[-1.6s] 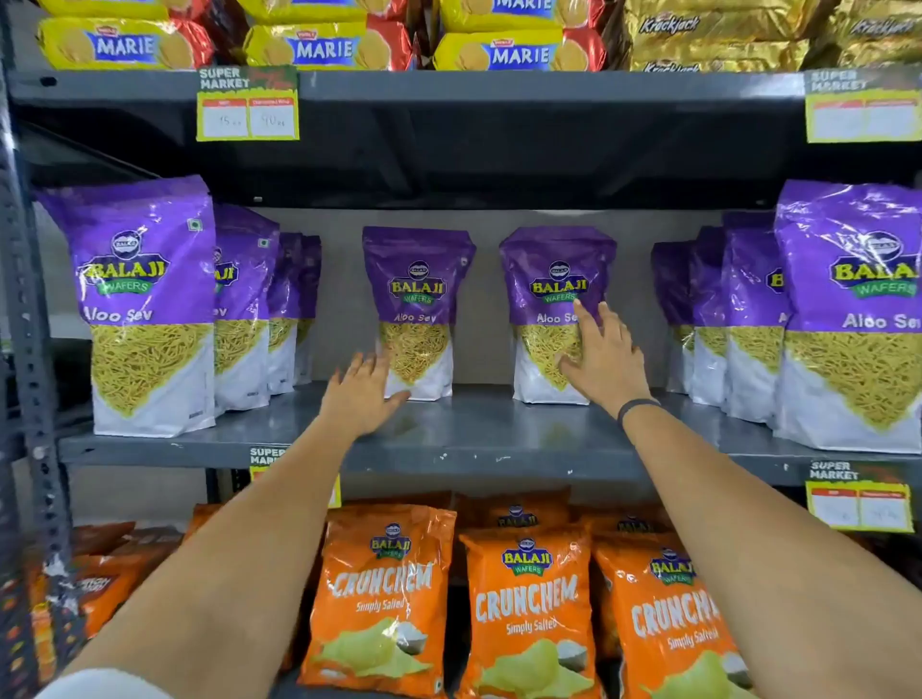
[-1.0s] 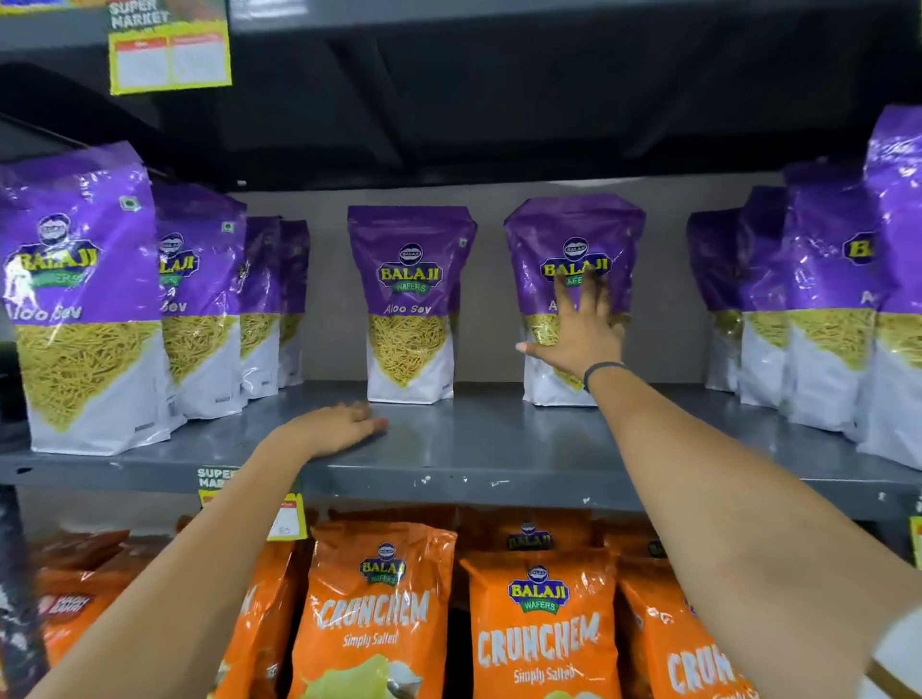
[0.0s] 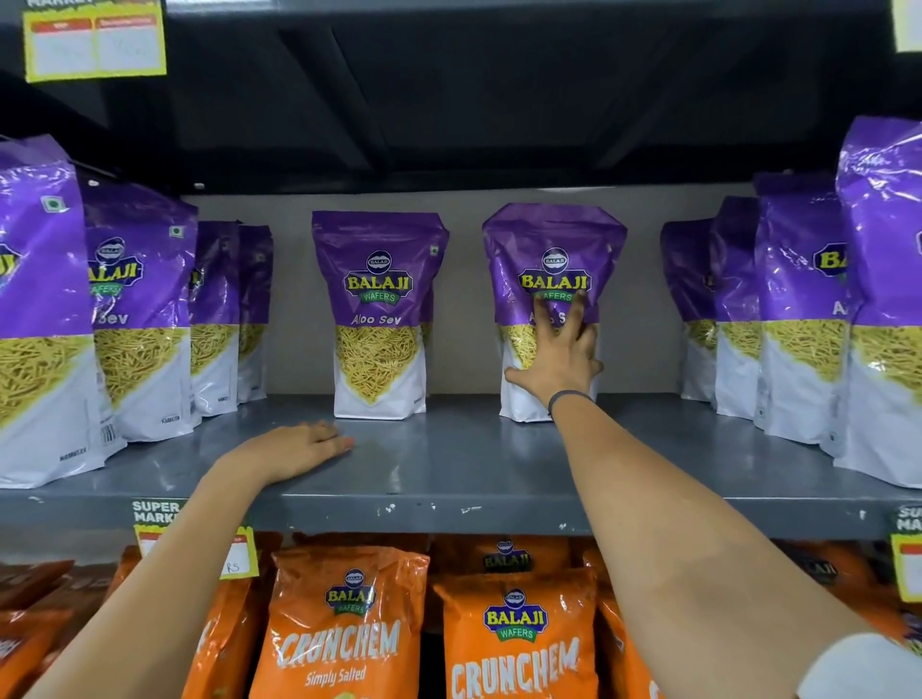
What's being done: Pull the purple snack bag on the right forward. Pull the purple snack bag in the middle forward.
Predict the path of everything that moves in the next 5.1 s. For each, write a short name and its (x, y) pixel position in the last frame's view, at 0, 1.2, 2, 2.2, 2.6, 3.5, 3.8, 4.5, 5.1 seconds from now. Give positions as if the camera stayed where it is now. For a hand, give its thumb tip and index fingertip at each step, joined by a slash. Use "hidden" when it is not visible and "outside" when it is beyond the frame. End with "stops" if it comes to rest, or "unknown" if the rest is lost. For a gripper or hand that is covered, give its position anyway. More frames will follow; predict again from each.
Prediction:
purple Balaji Aloo Sev bag: (552, 310) (574, 307) (577, 306) (579, 306) stops
left hand: (353, 438)/(343, 423) (350, 436)/(340, 435) (351, 434)/(344, 431) (349, 436)/(344, 432) (350, 436)/(342, 436) (347, 435)/(340, 432) (327, 427)/(317, 416) (259, 431)/(266, 431) (262, 428)/(271, 433)
right hand: (504, 376)/(540, 299) (513, 393)/(560, 292) (519, 403)/(594, 316) (522, 404)/(593, 319) (525, 406)/(600, 317) (513, 392)/(611, 319) (504, 355)/(536, 299) (317, 344)/(363, 287) (334, 373)/(373, 298)

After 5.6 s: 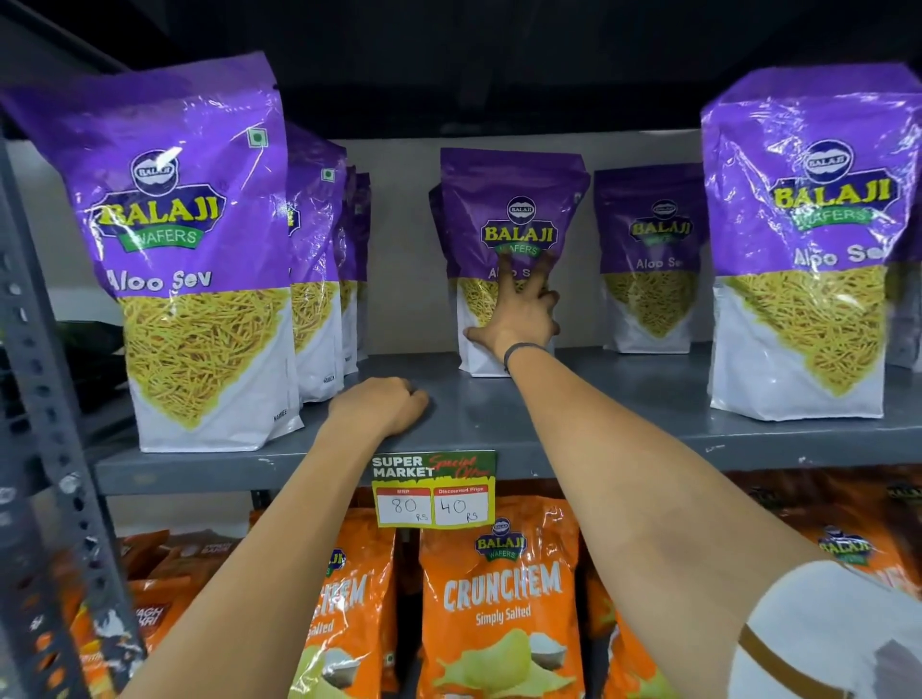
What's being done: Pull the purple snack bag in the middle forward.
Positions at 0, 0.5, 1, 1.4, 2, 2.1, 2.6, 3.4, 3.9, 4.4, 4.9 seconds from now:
purple Balaji Aloo Sev bag: (511, 261) (523, 257) (529, 255) (544, 252) (560, 249) (559, 249) (563, 252) (562, 251) (549, 255) stops
right hand: (463, 336)/(505, 253) (468, 340)/(514, 248) (470, 348)/(527, 242) (482, 358)/(543, 237) (489, 365)/(561, 229) (490, 363)/(562, 238) (571, 351)/(619, 296) (506, 375)/(568, 297) (497, 367)/(559, 294) (496, 367)/(559, 297) (495, 383)/(577, 292)

